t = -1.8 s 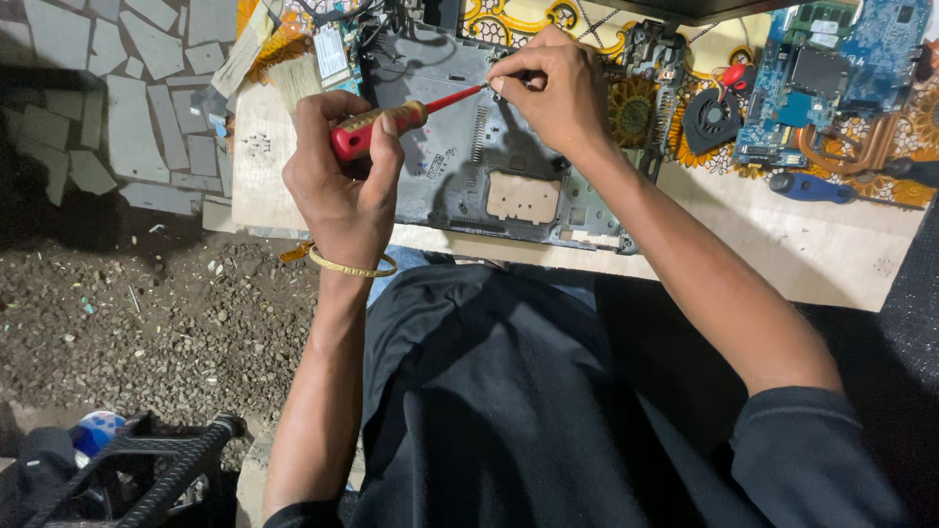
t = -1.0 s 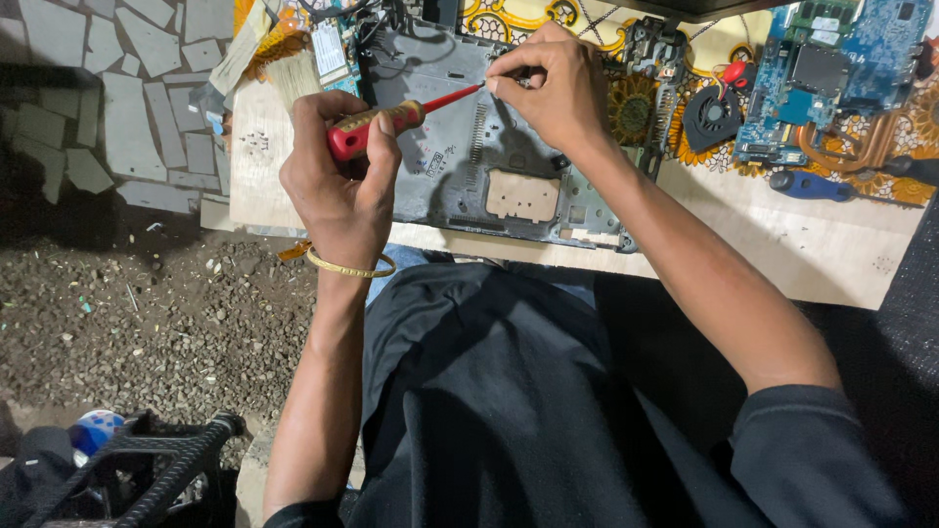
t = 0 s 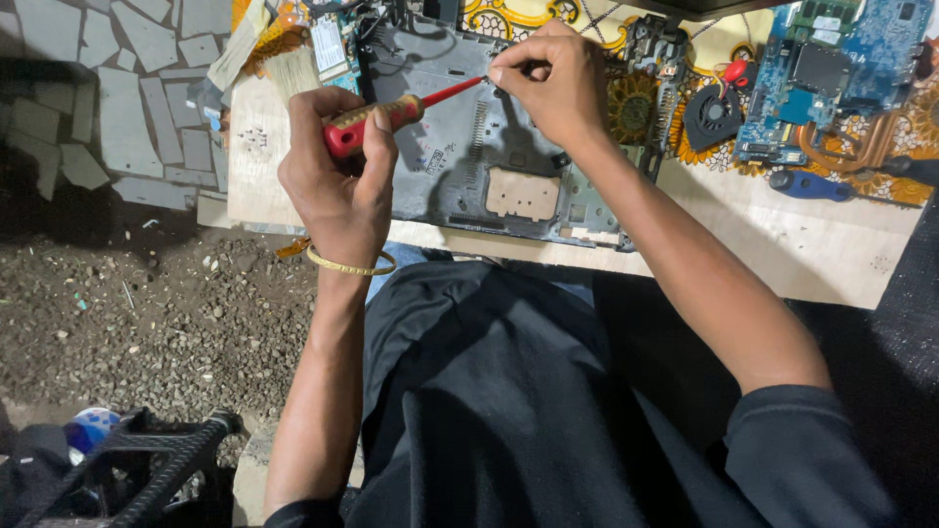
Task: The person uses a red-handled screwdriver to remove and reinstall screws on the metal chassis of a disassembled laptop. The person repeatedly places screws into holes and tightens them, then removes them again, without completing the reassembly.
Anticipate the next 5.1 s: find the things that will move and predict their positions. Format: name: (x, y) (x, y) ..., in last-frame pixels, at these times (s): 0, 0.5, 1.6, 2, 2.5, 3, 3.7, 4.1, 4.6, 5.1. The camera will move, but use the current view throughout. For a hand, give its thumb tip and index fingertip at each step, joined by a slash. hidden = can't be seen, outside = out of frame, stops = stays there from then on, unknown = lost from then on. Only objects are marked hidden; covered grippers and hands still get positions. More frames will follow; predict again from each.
right hand: (495, 68)/(494, 66) (497, 74)/(493, 72) (499, 71)/(494, 67) (497, 69)/(491, 63) (494, 70)/(491, 64) (514, 104)/(504, 66) (515, 89)/(505, 73) (517, 84)/(498, 77) stops

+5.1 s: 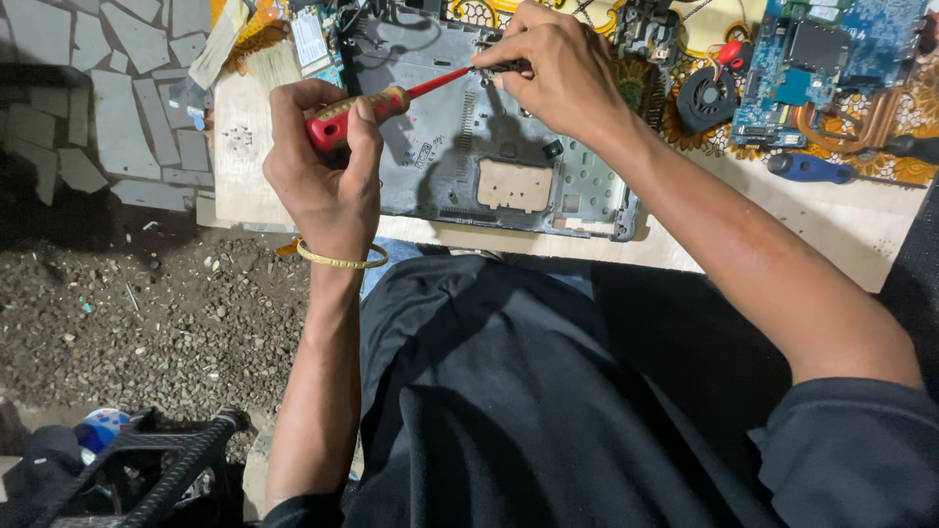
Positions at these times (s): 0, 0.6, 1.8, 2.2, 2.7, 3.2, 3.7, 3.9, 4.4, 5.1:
red-handled screwdriver: (384, 103) (380, 104) (359, 113) (357, 124) (359, 135) (387, 303) (390, 325) (388, 320) (397, 338) (401, 283)
tiny screw: hidden hidden (473, 65) (479, 69) (488, 77) (601, 177) (628, 203) (625, 206) (628, 219) (569, 161)
left hand: (356, 103)/(337, 107) (351, 106)/(332, 106) (314, 113)/(304, 123) (304, 123)/(299, 139) (299, 136)/(295, 153) (299, 363)/(271, 325) (284, 389)/(266, 346) (282, 382)/(268, 340) (288, 410)/(277, 360) (338, 336)/(298, 301)
right hand: (510, 67)/(479, 56) (510, 69)/(479, 56) (488, 62)/(479, 52) (487, 84)/(486, 66) (494, 87)/(490, 78) (612, 166)/(588, 179) (644, 191)/(614, 208) (641, 198)/(613, 218) (645, 211)/(614, 222) (591, 148)/(567, 169)

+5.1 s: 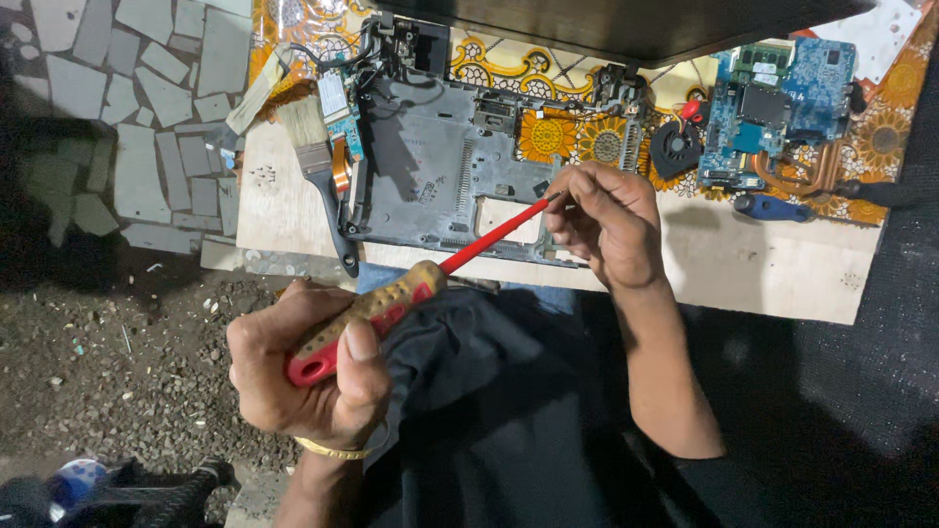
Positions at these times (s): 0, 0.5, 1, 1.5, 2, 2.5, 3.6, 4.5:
red-handled screwdriver: (411, 286) (390, 164) (379, 133) (406, 121) (415, 106) (413, 106) (420, 99) (421, 88)
tiny screw: (556, 194) (512, 124) (478, 101) (469, 99) hidden hidden hidden hidden
left hand: (356, 328)/(319, 301) (343, 181)/(322, 158) (344, 137)/(322, 126) (402, 121)/(378, 113) (411, 103)/(389, 100) (406, 100)/(387, 100) (418, 89)/(399, 82) (433, 71)/(409, 77)
right hand: (574, 181)/(555, 201) (534, 108)/(529, 100) (477, 115)/(475, 112) stops

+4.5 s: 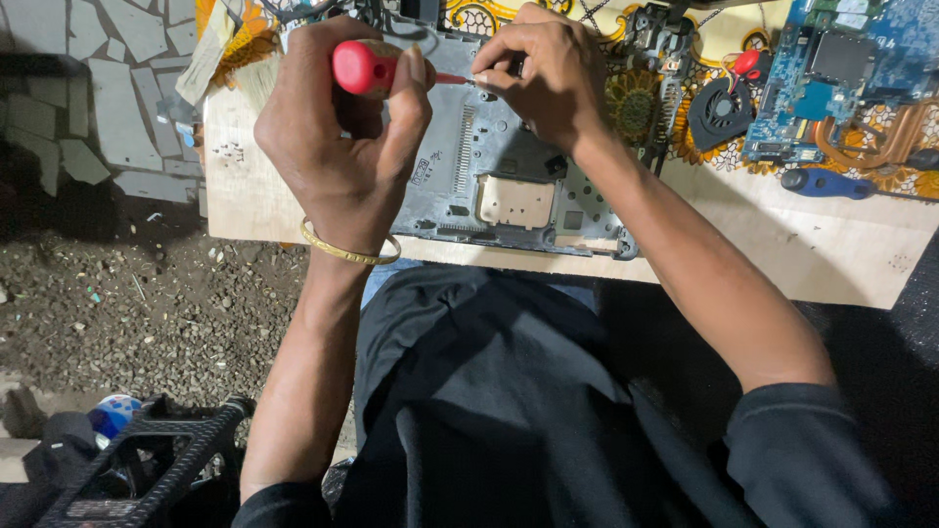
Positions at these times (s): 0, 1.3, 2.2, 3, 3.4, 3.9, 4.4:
red-handled screwdriver: (396, 72) (417, 61) (428, 33) (497, 35) (495, 17) (509, 21) hidden
left hand: (411, 47)/(379, 58) (433, 40)/(406, 61) (447, 55)/(442, 36) (538, 57)/(557, 6) (499, 43)/outside (536, 44)/(540, 50) (526, 36)/(562, 1)
right hand: (483, 75)/(477, 75) (477, 76)/(476, 73) (483, 71)/(477, 70) (510, 51)/(511, 57) (494, 70)/(506, 79) (490, 57)/(494, 16) (481, 75)/(483, 29)

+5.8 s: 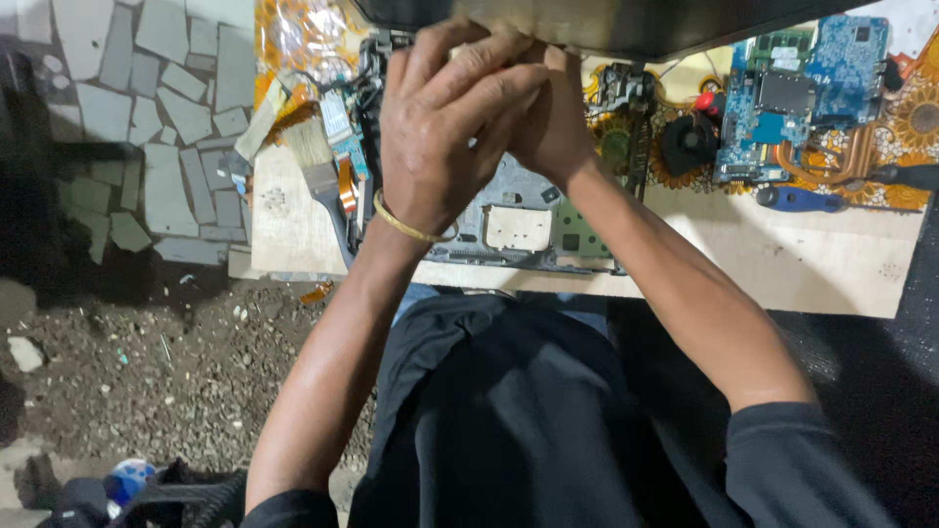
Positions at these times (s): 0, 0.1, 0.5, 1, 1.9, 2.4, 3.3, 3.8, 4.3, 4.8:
red-handled screwdriver: hidden (489, 74) hidden hidden hidden (455, 99) (328, 281) (342, 281) (359, 269) (408, 262)
left hand: (531, 88)/(539, 74) (515, 87)/(535, 73) (475, 101)/(506, 30) (515, 94)/(523, 52) (501, 87)/(540, 37) (466, 104)/(451, 52) (250, 273)/(235, 274) (269, 275)/(250, 276) (284, 267)/(258, 266) (348, 275)/(296, 271)
right hand: (482, 62)/(468, 55) (474, 60)/(481, 77) (477, 119)/(472, 111) (481, 116)/(479, 60) (493, 108)/(495, 78) (496, 142)/(508, 100) (528, 230)/(531, 229) (561, 211)/(569, 215) (547, 217)/(546, 209) (552, 221)/(547, 217)

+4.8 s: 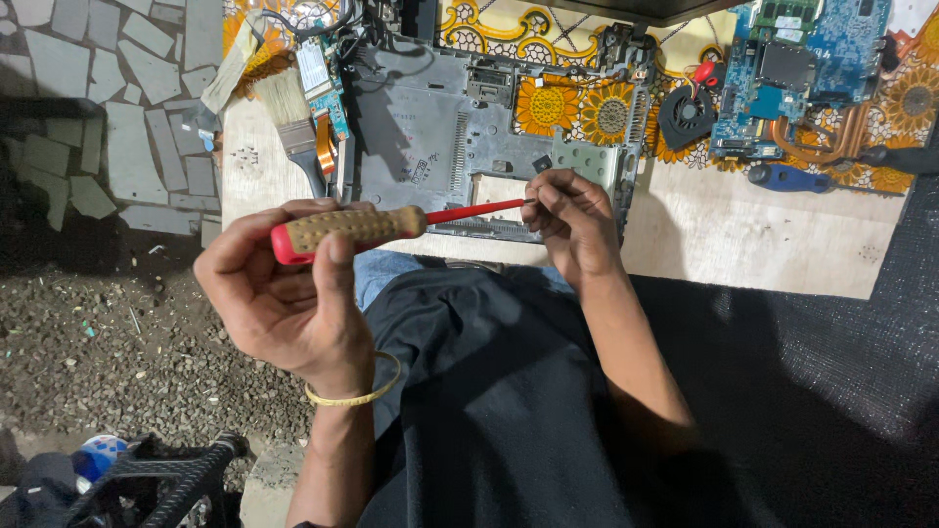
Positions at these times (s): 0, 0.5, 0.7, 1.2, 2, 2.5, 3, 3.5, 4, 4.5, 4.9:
red-handled screwdriver: (393, 224) (407, 221) (403, 222) (408, 223) (410, 227) (410, 227) (426, 225) (399, 191) (419, 92) (444, 84) (454, 74)
tiny screw: (536, 199) (539, 200) (536, 204) (527, 209) (519, 216) (522, 211) (533, 196) (516, 157) hidden hidden hidden
left hand: (327, 236)/(270, 230) (350, 233)/(293, 225) (347, 230)/(286, 221) (360, 229)/(298, 217) (363, 233)/(311, 218) (361, 235)/(311, 222) (385, 250)/(324, 236) (352, 214)/(296, 190) (409, 89)/(355, 61) (460, 78)/(420, 56) (467, 68)/(434, 47)
right hand: (543, 192)/(539, 188) (546, 193)/(541, 198) (543, 199)/(539, 204) (533, 209)/(528, 211) (526, 213)/(521, 213) (526, 211)/(525, 211) (540, 195)/(529, 193) (558, 159)/(549, 160) (499, 86)/(499, 79) (504, 91)/(505, 88) (508, 91)/(504, 90)

